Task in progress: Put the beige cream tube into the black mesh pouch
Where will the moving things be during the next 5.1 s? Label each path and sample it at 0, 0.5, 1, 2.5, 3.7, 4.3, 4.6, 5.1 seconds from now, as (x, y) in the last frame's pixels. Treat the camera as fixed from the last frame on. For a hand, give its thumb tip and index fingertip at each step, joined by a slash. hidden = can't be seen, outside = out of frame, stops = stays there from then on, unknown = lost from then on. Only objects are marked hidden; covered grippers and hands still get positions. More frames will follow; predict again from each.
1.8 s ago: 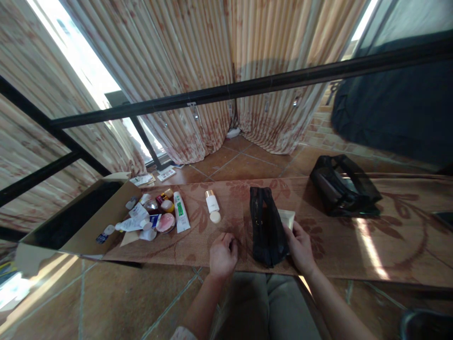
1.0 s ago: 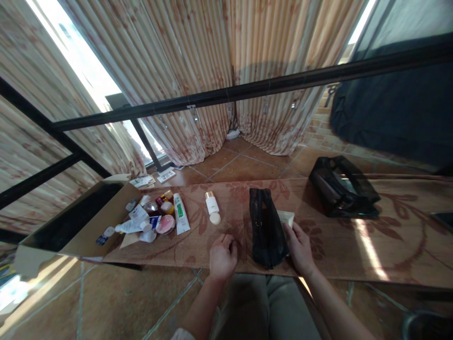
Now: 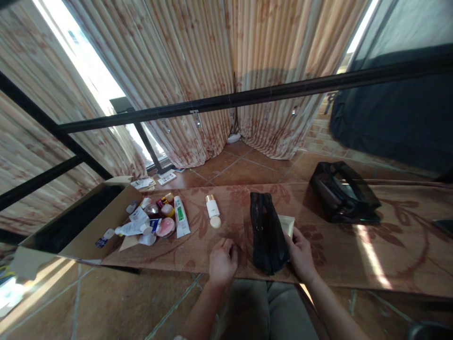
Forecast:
beige cream tube: (286, 227) (286, 227) (286, 226) (316, 220) (262, 237) stops
left hand: (233, 248)/(237, 250) (233, 248)/(237, 250) (233, 248)/(237, 250) (233, 248)/(237, 250) (234, 249)/(237, 251) (237, 249)/(239, 248) (251, 256)/(252, 232) (250, 257)/(250, 230)
right hand: (282, 232)/(279, 230) (282, 232)/(279, 230) (282, 232)/(279, 228) (321, 212)/(317, 211) (291, 226)/(290, 227) (274, 251)/(270, 248) (274, 256)/(267, 250) (284, 241)/(277, 239)

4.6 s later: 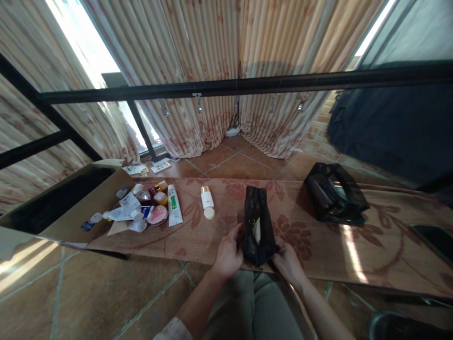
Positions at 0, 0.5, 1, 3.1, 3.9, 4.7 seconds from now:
small round cream jar: (209, 212) (209, 212) (209, 212) (209, 213) (209, 212) (217, 217)
left hand: (242, 247)/(245, 225) (241, 248)/(244, 223) (243, 223)/(237, 207) (211, 221)/(202, 206) (208, 214)/(209, 209) (210, 214)/(218, 214)
right hand: (264, 248)/(258, 243) (275, 235)/(269, 232) (275, 229)/(278, 215) (283, 228)/(281, 224) (270, 231)/(269, 228) (269, 235)/(267, 231)

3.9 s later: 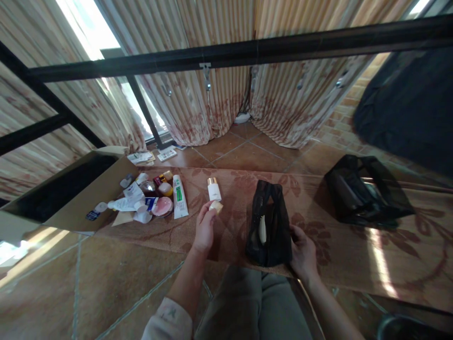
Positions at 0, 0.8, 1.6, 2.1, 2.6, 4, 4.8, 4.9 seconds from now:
small round cream jar: (216, 207) (225, 213) stops
left hand: (215, 210)/(216, 204) (217, 209)/(225, 209) stops

